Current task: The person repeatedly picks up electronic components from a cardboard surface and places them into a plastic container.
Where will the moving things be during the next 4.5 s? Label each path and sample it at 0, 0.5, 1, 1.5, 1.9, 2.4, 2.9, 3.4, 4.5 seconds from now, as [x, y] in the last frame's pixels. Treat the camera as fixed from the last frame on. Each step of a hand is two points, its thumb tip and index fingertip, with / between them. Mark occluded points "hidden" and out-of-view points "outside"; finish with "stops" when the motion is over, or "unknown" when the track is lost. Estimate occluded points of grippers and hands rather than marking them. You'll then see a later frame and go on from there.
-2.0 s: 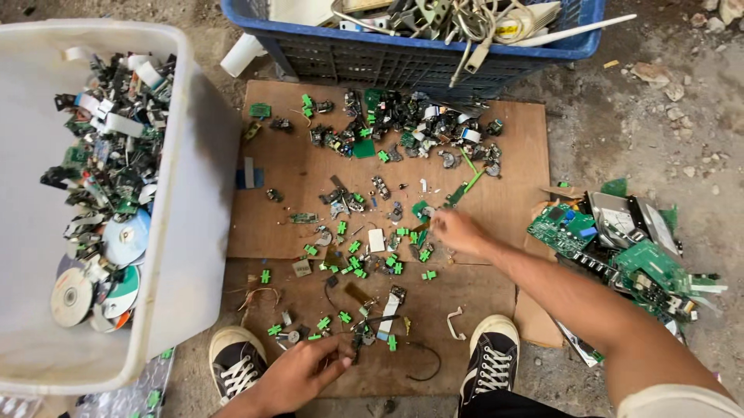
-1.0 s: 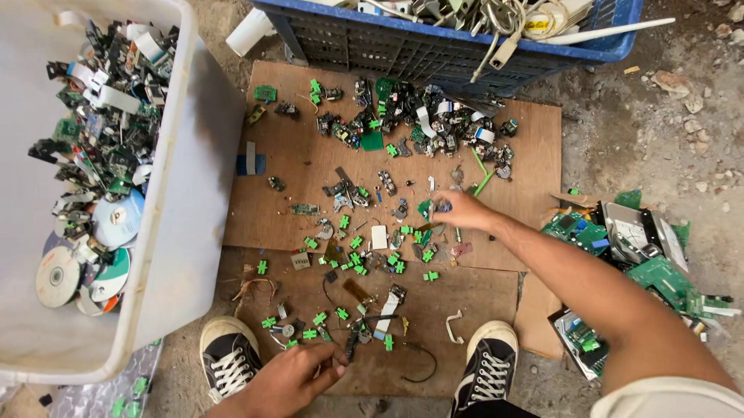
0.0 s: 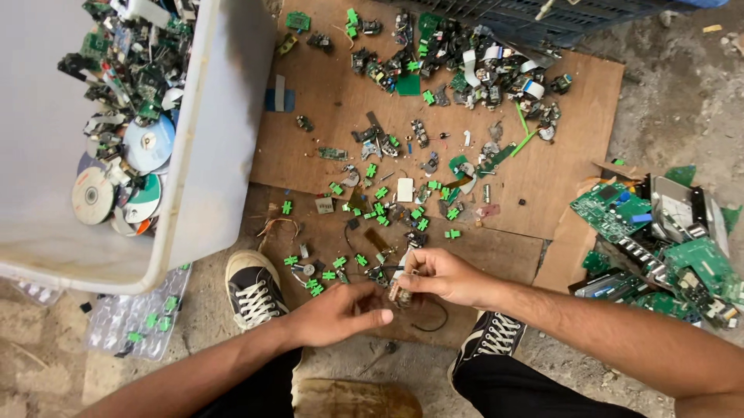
small metal component with copper parts: [402, 290] [354, 271] [327, 245] [180, 45] outside hidden hidden hidden hidden
black electronic module: [415, 238] [415, 238] [415, 238] [423, 232] [424, 238] [399, 249] [379, 274] [331, 244] hidden
left hand: [391, 317]/[383, 318] [361, 288]/[346, 308] [339, 254]/[333, 277] [159, 23]/[208, 73] outside [335, 243]/[339, 237] [370, 289]/[357, 287] [335, 256]/[329, 255] [250, 123]/[251, 107]
right hand: [399, 283]/[406, 284] [415, 242]/[410, 235] [422, 250]/[408, 231] [421, 245]/[421, 219] [421, 252]/[420, 228] [394, 268]/[386, 240] [376, 290]/[358, 256] [376, 285]/[369, 231] [420, 241]/[415, 223]

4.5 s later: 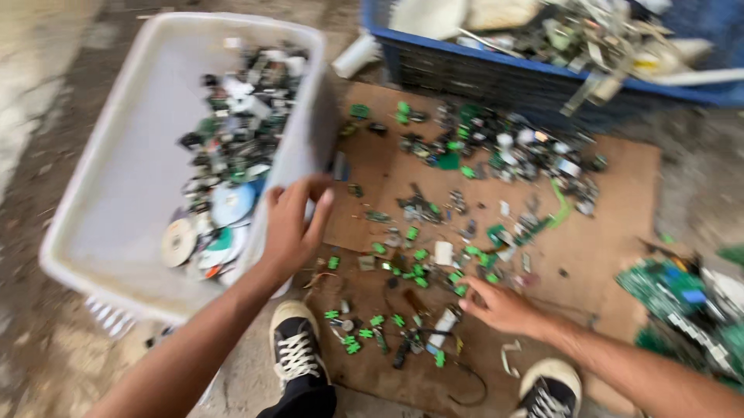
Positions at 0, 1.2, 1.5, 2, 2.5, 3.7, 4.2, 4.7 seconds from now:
black and silver optical pickup: hidden [569, 198] [558, 230] [519, 324] [474, 342] [250, 76] hidden hidden
left hand: [331, 195]/[332, 183] [410, 362]/[409, 365] [410, 365]/[412, 364] [419, 370]/[419, 365] [442, 396]/[457, 349] [220, 33]/[265, 69] [352, 228]/[339, 238] [404, 359]/[399, 361]
right hand: [462, 305]/[457, 287] [560, 212]/[556, 214] [548, 239]/[544, 241] [505, 343]/[488, 319] [460, 368]/[447, 358] [461, 339]/[449, 338] [475, 333]/[464, 327] [522, 262]/[515, 260]

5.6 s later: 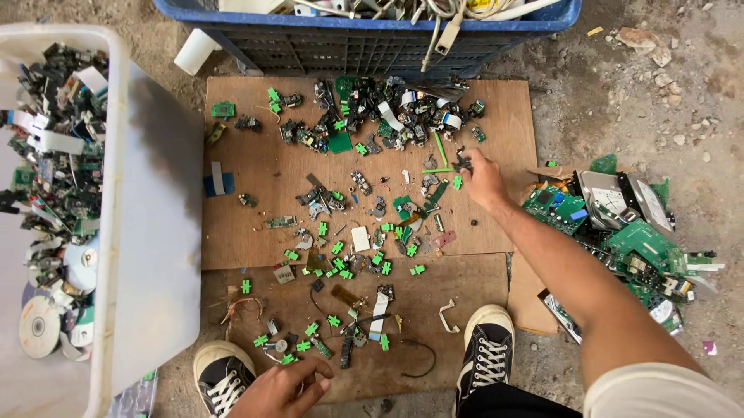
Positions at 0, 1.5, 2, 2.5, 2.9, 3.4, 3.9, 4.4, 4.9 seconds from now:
metal drive part with white ribbon: [464, 163] [357, 335] [155, 186] [41, 140] hidden hidden hidden hidden hidden
flat silver metal component: [360, 264] [360, 264] [360, 264] [360, 264] [360, 264] [360, 264] [360, 264] [368, 290] [366, 340]
left hand: [328, 380]/[328, 380] [361, 355]/[349, 388] [163, 202]/[180, 232] [26, 128]/[93, 182] [190, 270]/[201, 294] [339, 391]/[339, 394] [336, 388]/[333, 390] [335, 388]/[335, 382] [357, 379]/[350, 351]
right hand: [463, 171]/[461, 155] [372, 317]/[365, 326] [392, 308]/[376, 293] [396, 304]/[384, 295] [419, 291]/[412, 284] [402, 277]/[398, 263] [369, 280]/[363, 254] [366, 295]/[364, 281] [365, 334]/[370, 342]

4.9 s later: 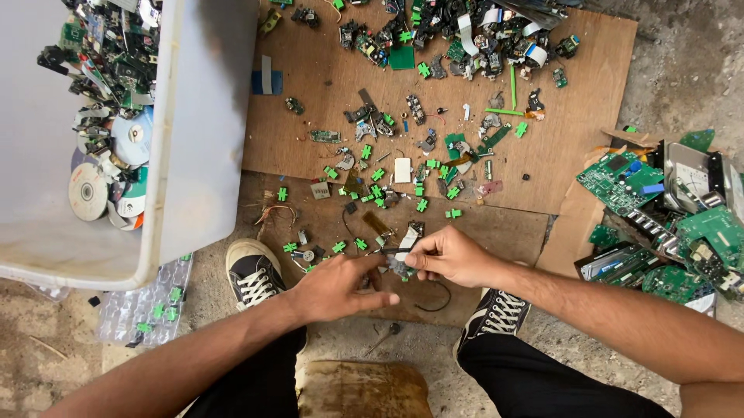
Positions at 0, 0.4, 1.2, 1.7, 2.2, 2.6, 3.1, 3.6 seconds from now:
flat silver metal component: [401, 266] [394, 269] outside [144, 9] stops
small dark drive component: hidden hidden hidden hidden hidden [533, 69] [514, 79] [471, 183]
left hand: [393, 298]/[387, 272] [381, 273]/[380, 284] [119, 5]/[144, 35] [167, 58]/[170, 51] [375, 311]/[368, 315] [361, 303]/[360, 304] [361, 303]/[361, 304] [368, 306]/[369, 304]
right hand: [405, 260]/[407, 268] [391, 266]/[401, 277] [421, 223]/[410, 225] [425, 221]/[417, 222] [478, 171]/[472, 171] [522, 101]/[518, 74] [505, 96]/[508, 87] [482, 196]/[482, 190]

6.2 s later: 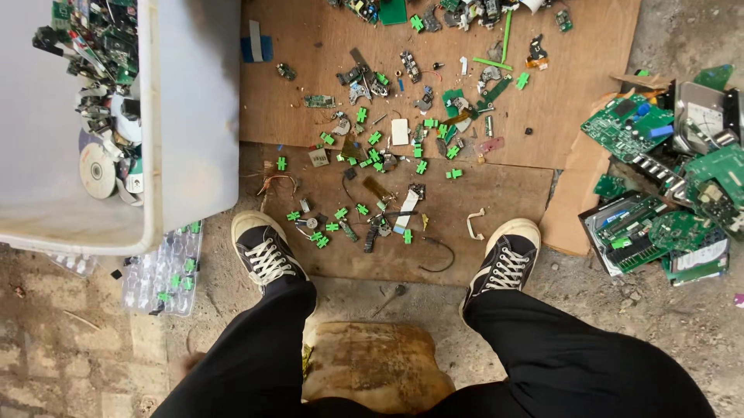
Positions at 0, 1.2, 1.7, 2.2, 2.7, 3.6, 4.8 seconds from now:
small black circuit component: [377, 85] [377, 85] [377, 85] [381, 75] [401, 105] [388, 125] hidden
left hand: [193, 358]/[193, 361] [189, 348]/[191, 341] [353, 215]/[353, 210] [359, 116]/[363, 117] [358, 141]/[361, 118] [380, 128]/[369, 160] [221, 40]/[219, 35]
right hand: [547, 314]/[557, 324] [564, 327]/[560, 333] [471, 172]/[480, 178] [381, 93]/[393, 71] [410, 116]/[418, 125] [433, 150]/[423, 167] [399, 145]/[399, 153]

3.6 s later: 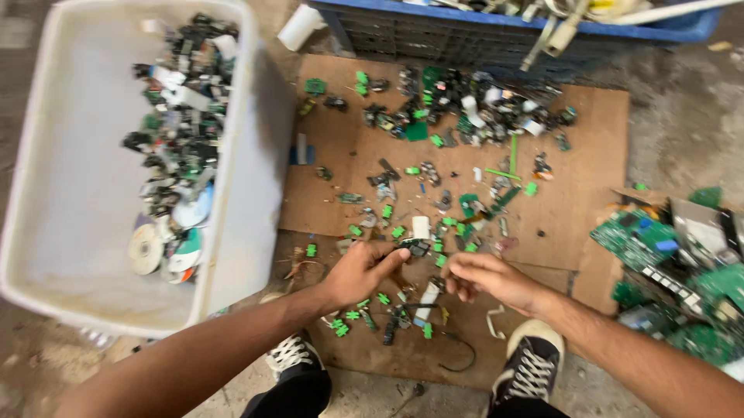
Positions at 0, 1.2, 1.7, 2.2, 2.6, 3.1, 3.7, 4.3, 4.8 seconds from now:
small black and silver component: [379, 179] [379, 179] [379, 179] [384, 191] [383, 249] [337, 191] [179, 73] hidden hidden
left hand: [408, 250]/[396, 276] [281, 174]/[279, 169] [329, 258]/[329, 260] [333, 265]/[336, 266] [364, 262]/[362, 236] [326, 207]/[324, 216] [160, 62]/[197, 92] [370, 285]/[365, 291] [370, 294]/[370, 294]
right hand: [453, 266]/[444, 280] [419, 253]/[419, 259] [386, 191]/[372, 173] [386, 200]/[391, 195] [395, 247]/[389, 257] [409, 244]/[397, 253] [409, 250]/[398, 258] [455, 187]/[451, 187] [479, 162]/[472, 132]

